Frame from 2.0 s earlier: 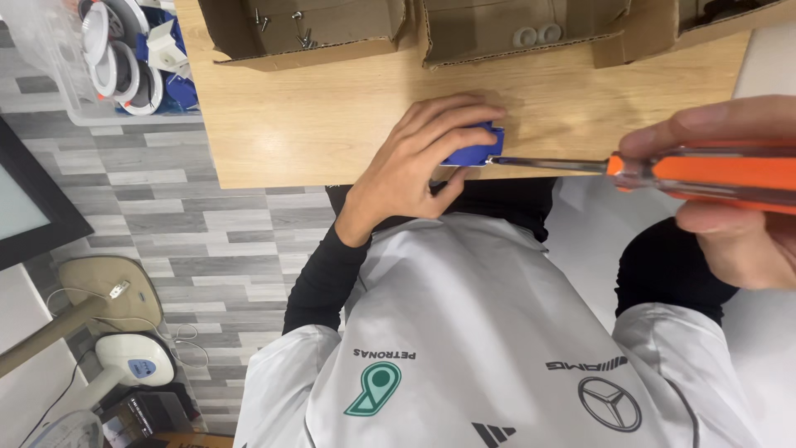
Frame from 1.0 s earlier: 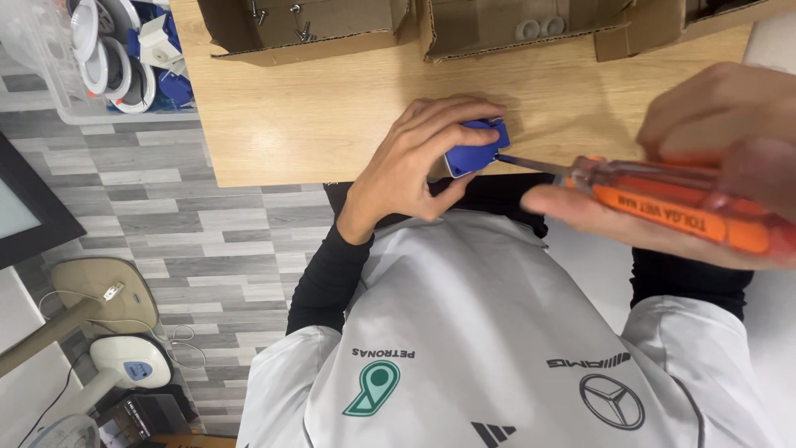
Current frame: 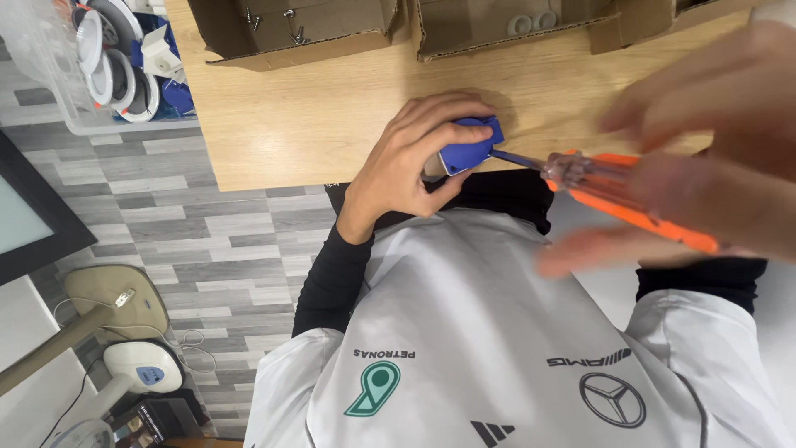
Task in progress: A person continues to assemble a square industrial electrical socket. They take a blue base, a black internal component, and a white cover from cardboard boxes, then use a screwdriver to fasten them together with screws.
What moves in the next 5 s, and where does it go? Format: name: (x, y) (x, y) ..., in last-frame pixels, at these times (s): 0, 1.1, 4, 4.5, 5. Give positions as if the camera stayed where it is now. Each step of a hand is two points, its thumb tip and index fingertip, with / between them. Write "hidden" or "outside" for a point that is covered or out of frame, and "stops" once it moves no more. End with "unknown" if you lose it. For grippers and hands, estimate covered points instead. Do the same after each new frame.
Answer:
orange-handled screwdriver: (606, 187) hidden hidden (628, 170) (580, 94)
left hand: (467, 168)/(487, 134) (491, 173)/(484, 113) (501, 184)/(483, 111) (492, 183)/(472, 115) (488, 184)/(471, 115)

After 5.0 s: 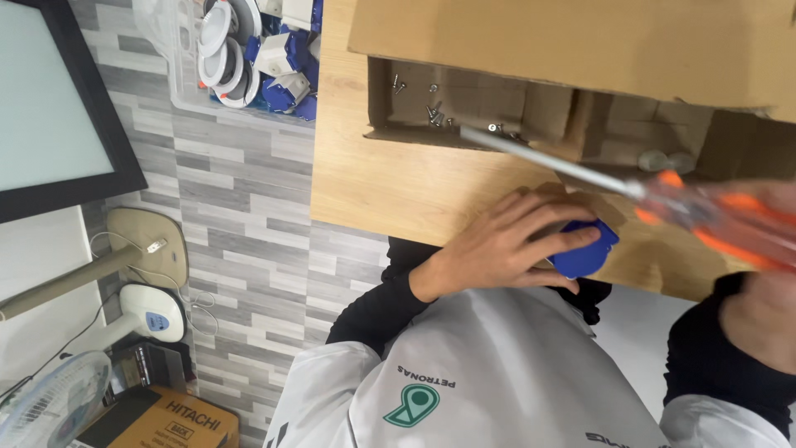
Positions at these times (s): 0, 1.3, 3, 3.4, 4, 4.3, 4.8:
orange-handled screwdriver: (678, 205) (746, 313) (766, 333) outside (777, 349) (781, 393) (766, 379)
blue and white socket: (582, 249) (579, 266) (579, 266) (573, 266) (576, 267) stops
small silver screw: hidden (487, 211) (525, 274) (585, 275) (595, 276) (612, 295) (606, 285)
left hand: (584, 295)/(594, 232) (487, 250)/(455, 214) (537, 291)/(535, 281) (550, 287)/(596, 275) (575, 296)/(598, 260) stops
right hand: (729, 206)/(668, 205) outside outside outside outside outside (669, 388)/outside

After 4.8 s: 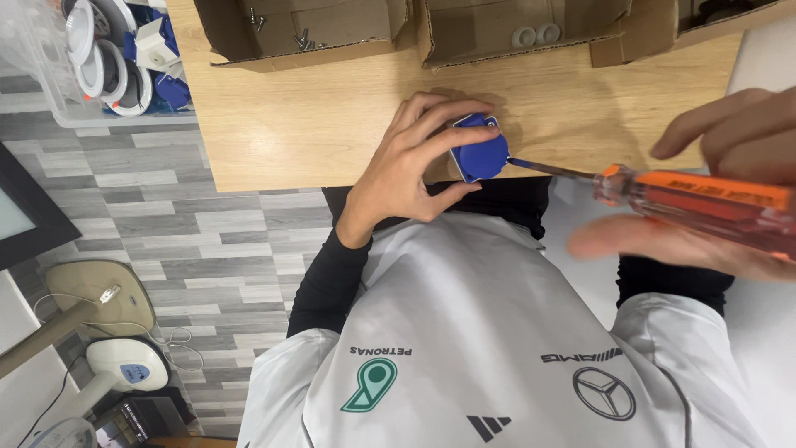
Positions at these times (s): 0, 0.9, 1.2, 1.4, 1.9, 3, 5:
orange-handled screwdriver: (659, 195) (658, 197) (659, 230) (647, 207) (639, 210) (642, 211) hidden
right hand: (584, 238)/(690, 190) (586, 233)/(683, 172) (714, 236)/(612, 203) (616, 247)/(634, 194) (598, 272)/(674, 210) (647, 274)/(646, 165) unknown

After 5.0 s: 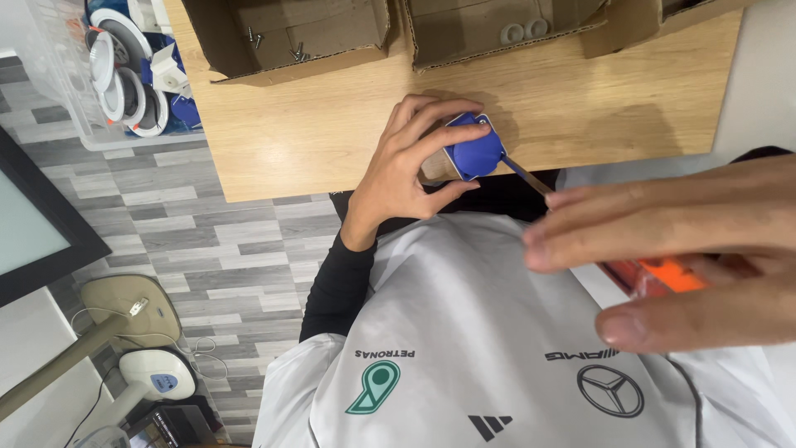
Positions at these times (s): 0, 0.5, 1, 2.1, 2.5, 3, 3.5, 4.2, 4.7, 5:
orange-handled screwdriver: hidden hidden (606, 218) (440, 58) (363, 38) (516, 45) (561, 97) (618, 163) (639, 160) (650, 154)
blue and white socket: (473, 147) (476, 146) (475, 148) (466, 141) (467, 139) (457, 157) (457, 157) (457, 157) (457, 157) (455, 164)
small silver screw: hidden hidden (505, 150) (452, 114) (450, 122) (449, 132) (449, 132) (449, 132) (449, 132) hidden
small silver screw: hidden hidden hidden (229, 32) (229, 32) (291, 37) (339, 92) (395, 157) (438, 168) (461, 173)
left hand: (483, 179)/(485, 131) (489, 179)/(486, 129) (489, 180)/(484, 131) (477, 171)/(466, 127) (480, 166)/(469, 123) (461, 193)/(436, 134) (379, 180)/(365, 133) (395, 175)/(394, 163) (428, 176)/(433, 168) (473, 210)/(475, 162)

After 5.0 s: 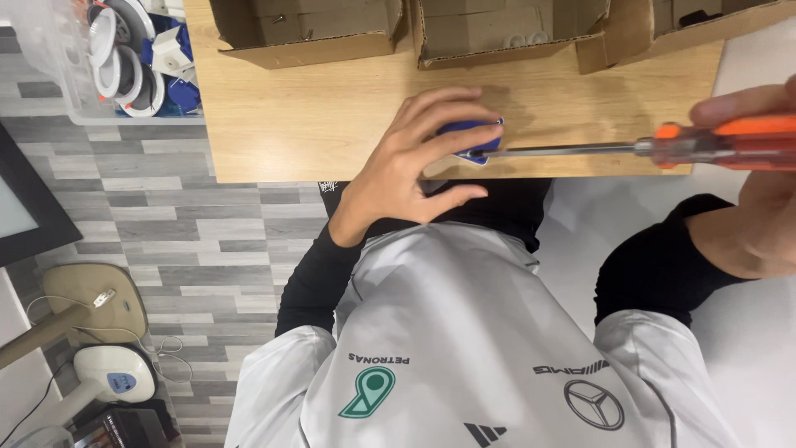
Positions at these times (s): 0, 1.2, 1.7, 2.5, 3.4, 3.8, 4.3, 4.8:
orange-handled screwdriver: (665, 147) (652, 150) (651, 170) (643, 199) (646, 177) (649, 204) (647, 175) (643, 206)
small silver screw: (474, 154) (509, 140) (511, 138) (509, 146) (513, 139) (516, 136) stops
left hand: (488, 186)/(496, 133) (497, 174)/(496, 106) stops
right hand: outside/(742, 106) (619, 174)/(627, 128) (609, 272)/(721, 129) (589, 223)/(632, 168) (574, 214)/(690, 167) (629, 226)/(638, 147) (584, 200)/(699, 173) (696, 216)/(579, 175)

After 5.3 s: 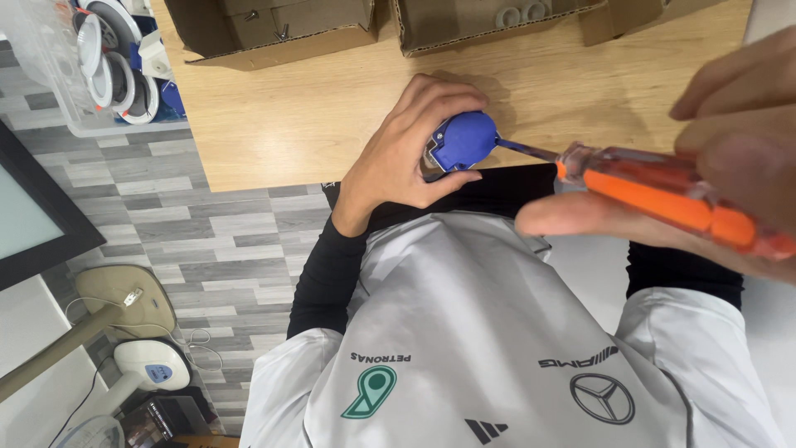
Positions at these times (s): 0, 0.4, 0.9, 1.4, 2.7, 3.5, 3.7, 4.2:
orange-handled screwdriver: (634, 187) (635, 231) (619, 174) (618, 197) hidden outside outside outside
blue and white socket: (463, 141) (465, 139) (465, 137) (465, 137) (465, 146) (455, 123) (449, 119) (429, 127)
small silver screw: hidden hidden hidden hidden (254, 9) (254, 9) (254, 9) (278, 2)
left hand: (487, 176)/(482, 107) (488, 175)/(483, 105) (488, 175)/(483, 102) (488, 175)/(482, 101) (494, 168)/(493, 136) (493, 139)/(478, 94) (493, 153)/(471, 84) (424, 172)/(399, 122)
right hand: (564, 216)/(714, 175) (656, 281)/(567, 205) (542, 264)/(654, 152) (628, 243)/(577, 191) unknown

